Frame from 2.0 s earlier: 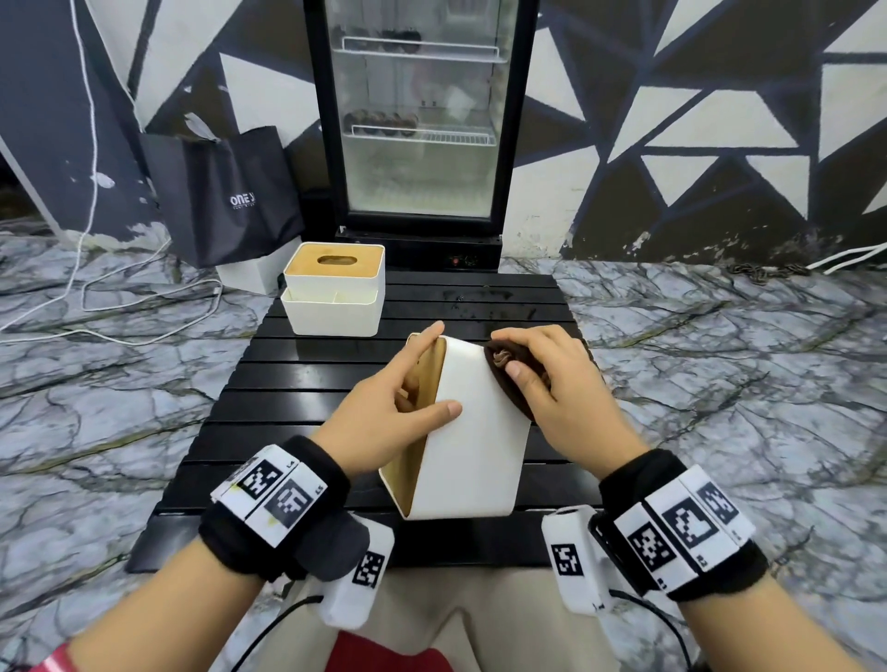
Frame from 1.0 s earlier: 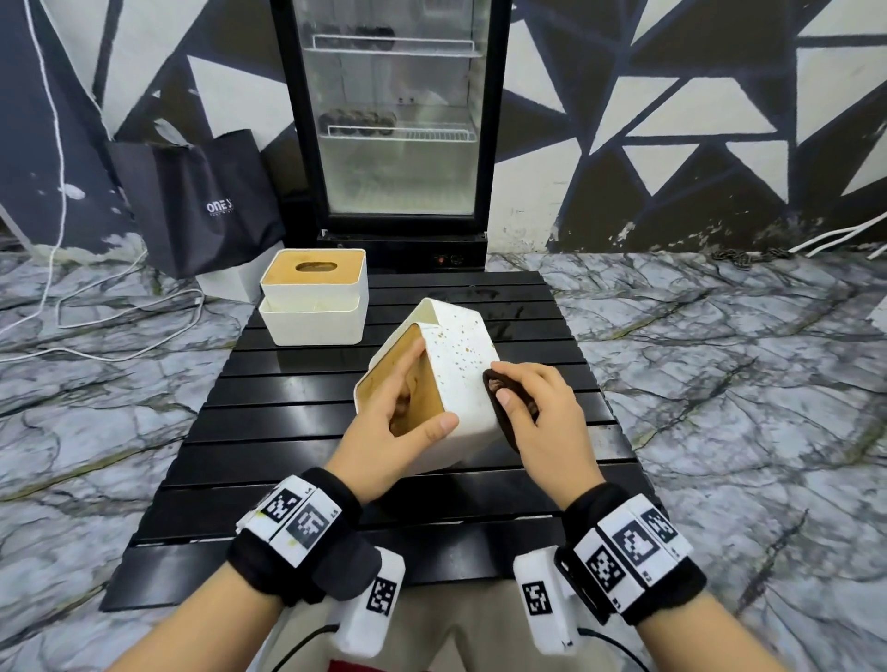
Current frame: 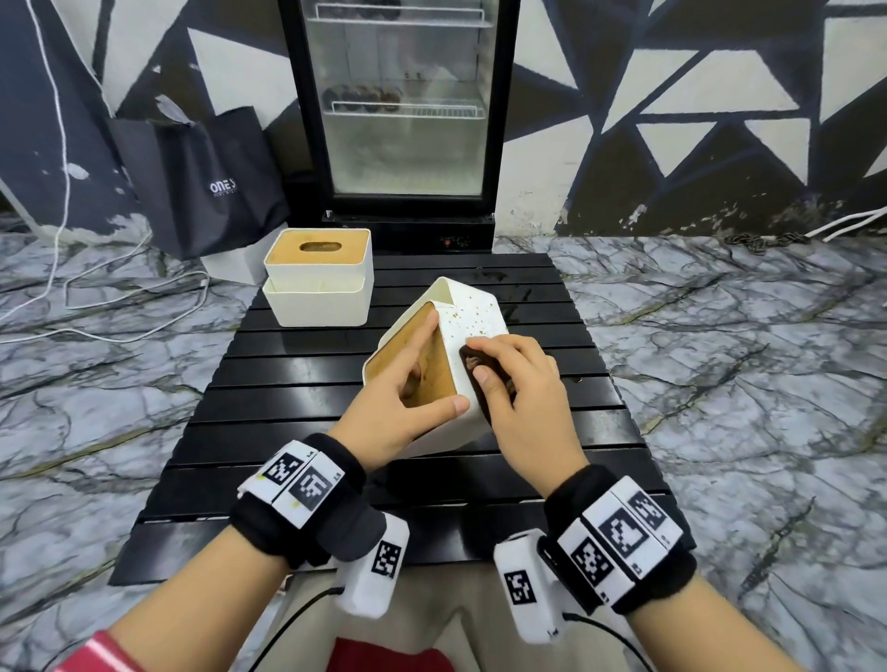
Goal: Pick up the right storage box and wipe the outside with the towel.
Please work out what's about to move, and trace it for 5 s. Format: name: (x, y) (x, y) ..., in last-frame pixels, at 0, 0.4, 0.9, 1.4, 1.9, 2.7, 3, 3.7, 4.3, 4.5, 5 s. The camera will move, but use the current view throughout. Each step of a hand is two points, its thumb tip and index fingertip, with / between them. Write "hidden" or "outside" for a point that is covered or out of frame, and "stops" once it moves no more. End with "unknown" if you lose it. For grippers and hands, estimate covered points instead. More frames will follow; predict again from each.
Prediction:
white storage box with wooden lid: (441, 364) (439, 363) (441, 363) (438, 363) (443, 363) (445, 362) (444, 363) (448, 363) (452, 364) (455, 364) (460, 366)
dark brown towel: (481, 370) (475, 368) (473, 346) (468, 346) (489, 359) (486, 366) (474, 361) (476, 337) (479, 388) (498, 371) (509, 337)
right hand: (478, 371)/(462, 343) (473, 363)/(457, 335) (471, 346)/(457, 317) (467, 346)/(451, 316) (487, 357)/(474, 333) (488, 363)/(474, 336) (478, 362)/(463, 331) (477, 339)/(463, 308) (484, 390)/(469, 359) (501, 371)/(489, 344) (509, 338)/(495, 311)

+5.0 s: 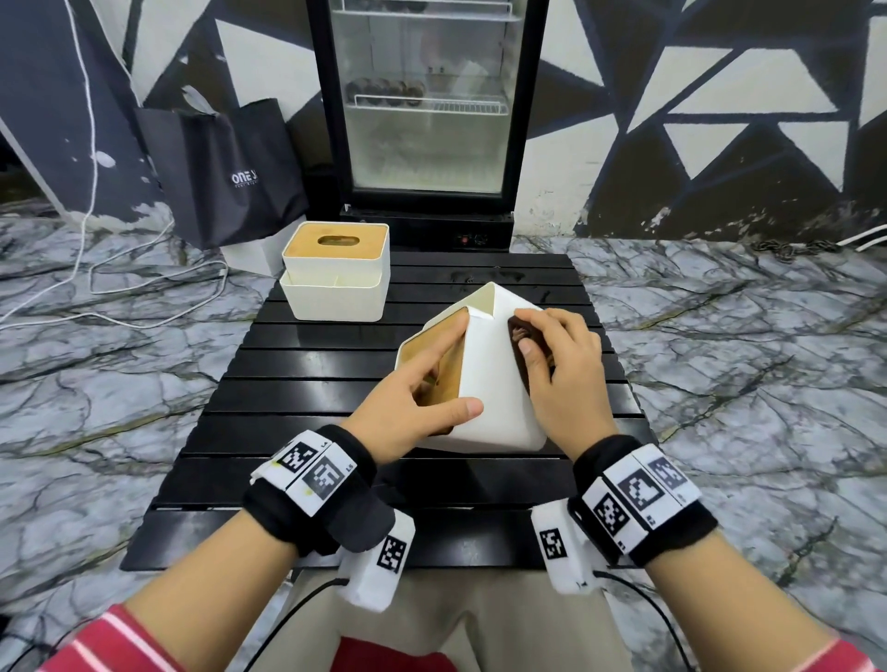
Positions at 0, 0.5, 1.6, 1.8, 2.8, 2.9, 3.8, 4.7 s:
white storage box with wooden lid: (477, 369) (479, 371) (486, 372) (482, 370) (459, 361) (459, 362) (465, 361) (452, 378)
dark brown towel: (528, 341) (525, 325) (545, 308) (536, 309) (480, 360) (474, 366) (474, 360) (523, 310)
left hand: (480, 403)/(466, 315) (483, 398)/(469, 312) (485, 401)/(480, 312) (483, 399)/(474, 310) (475, 383)/(449, 301) (473, 384)/(451, 302) (477, 384)/(456, 303) (402, 409)/(426, 317)
right hand: (528, 341)/(515, 313) (526, 324)/(516, 296) (542, 301)/(532, 278) (534, 306)/(523, 279) (484, 366)/(468, 336) (483, 373)/(465, 342) (482, 361)/(464, 331) (514, 301)/(492, 279)

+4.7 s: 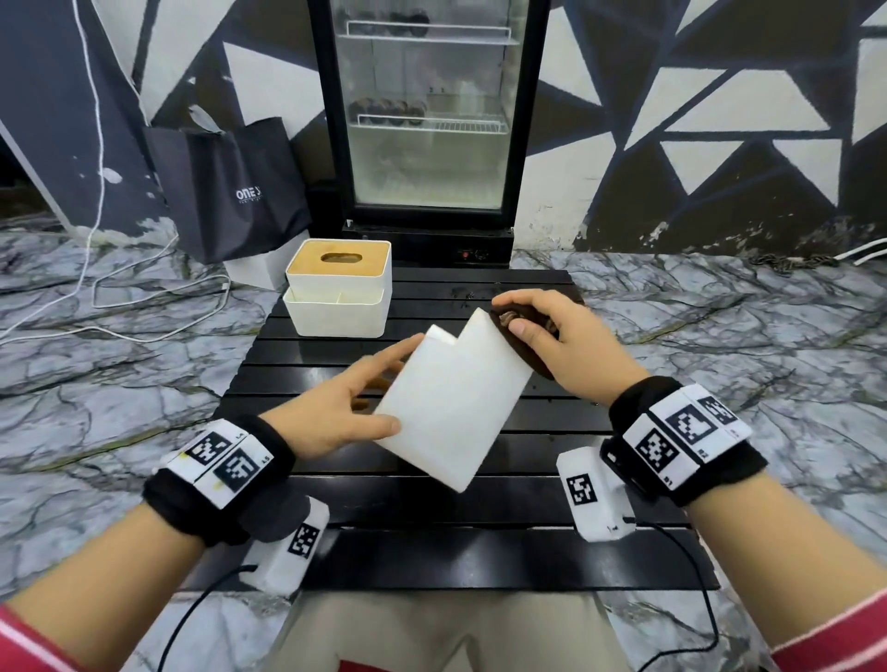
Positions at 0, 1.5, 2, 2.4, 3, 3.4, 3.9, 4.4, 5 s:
white storage box with wooden lid: (455, 398) (493, 427) (491, 427) (487, 428) (481, 432) (484, 428) (490, 415) stops
dark brown towel: (524, 330) (560, 364) (562, 372) (531, 363) (515, 372) (497, 376) (523, 349) (499, 381) (503, 399)
left hand: (405, 429)/(428, 338) (470, 439)/(456, 371) (473, 442)/(461, 371) (476, 443)/(462, 370) (478, 446)/(462, 371) (484, 448)/(462, 372) (478, 420)/(477, 377) (484, 414)/(483, 357) (495, 421)/(486, 352)
right hand: (515, 321)/(493, 300) (551, 368)/(542, 333) (554, 375)/(542, 341) (539, 368)/(523, 340) (532, 384)/(511, 352) (512, 389)/(494, 359) (536, 353)/(510, 330) (512, 390)/(481, 363) (512, 407)/(482, 388)

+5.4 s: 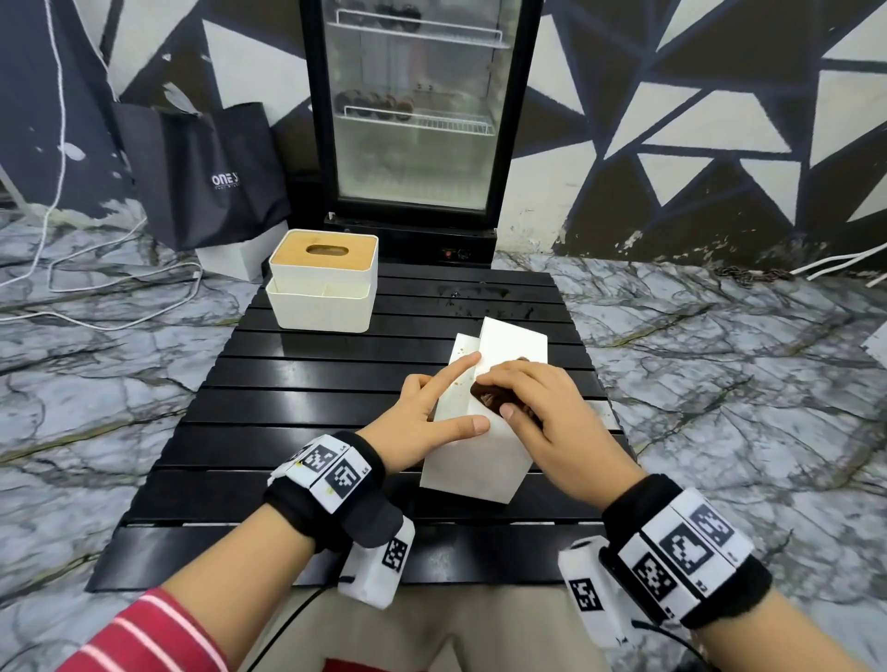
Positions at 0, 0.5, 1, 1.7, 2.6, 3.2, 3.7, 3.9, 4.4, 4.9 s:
white storage box with wooden lid: (484, 414) (483, 414) (488, 412) (484, 413) (487, 412) (499, 414) (481, 419) (484, 419) (491, 414) (448, 392)
dark brown towel: (495, 396) (493, 403) (504, 343) (489, 391) (488, 408) (496, 339) (503, 337) (511, 339) (547, 336) (490, 356)
left hand: (494, 417)/(482, 350) (486, 413)/(474, 348) (483, 413)/(476, 349) (487, 418)/(476, 351) (481, 411)/(471, 351) (480, 425)/(461, 362) (460, 389)/(444, 335) (523, 403)/(486, 336) (542, 445)/(507, 357) (458, 373)/(430, 321)
right hand: (505, 405)/(476, 385) (503, 407)/(472, 386) (514, 347)/(487, 331) (507, 397)/(470, 378) (508, 406)/(466, 388) (510, 335)/(479, 321) (508, 344)/(492, 315) (510, 344)/(496, 313) (540, 332)/(531, 305) (481, 356)/(478, 326)

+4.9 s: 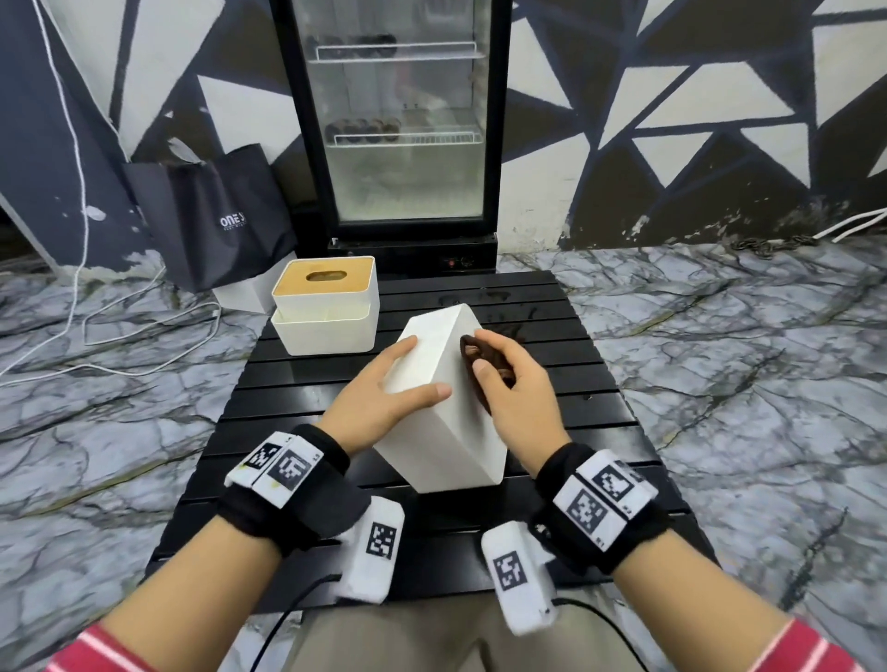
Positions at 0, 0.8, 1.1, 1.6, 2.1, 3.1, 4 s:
dark brown towel: (484, 362) (462, 347) (470, 321) (497, 373) (486, 400) (467, 384) (480, 330)
left hand: (447, 383)/(422, 333) (439, 369)/(416, 331) (446, 369)/(420, 330) (449, 366)/(419, 331) (444, 366)/(410, 329) (458, 372)/(440, 354) (455, 368)/(429, 340)
right hand: (474, 363)/(469, 333) (462, 356)/(464, 318) (473, 334)/(471, 302) (499, 381)/(500, 350) (490, 409)/(494, 372) (462, 398)/(466, 355) (479, 344)/(482, 310)

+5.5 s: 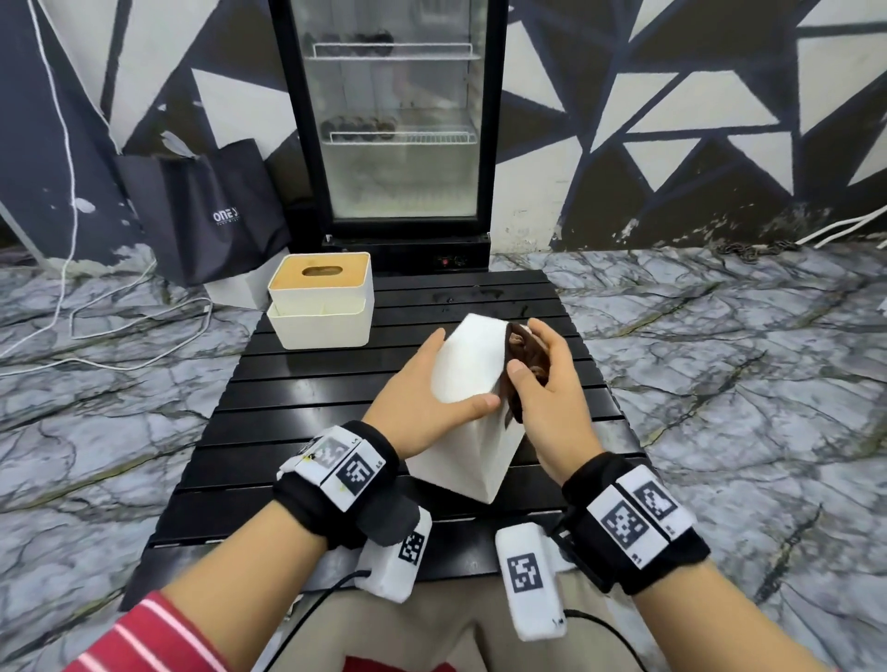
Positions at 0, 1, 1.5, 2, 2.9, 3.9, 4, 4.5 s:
white storage box with wooden lid: (468, 409) (471, 420) (449, 416) (434, 432) (439, 414) stops
dark brown towel: (524, 358) (492, 344) (525, 344) (508, 387) (477, 373) (486, 379) (482, 391) (486, 378)
left hand: (495, 398)/(450, 328) (493, 435)/(460, 356) (406, 417)/(397, 341) (456, 389)/(397, 367) (464, 396)/(432, 343) stops
right hand: (512, 360)/(523, 318) (491, 349)/(476, 328) (515, 352)/(503, 333) (497, 400)/(494, 364) (480, 380)/(469, 350) (483, 386)/(472, 358) (478, 396)/(468, 366) (484, 384)/(470, 358)

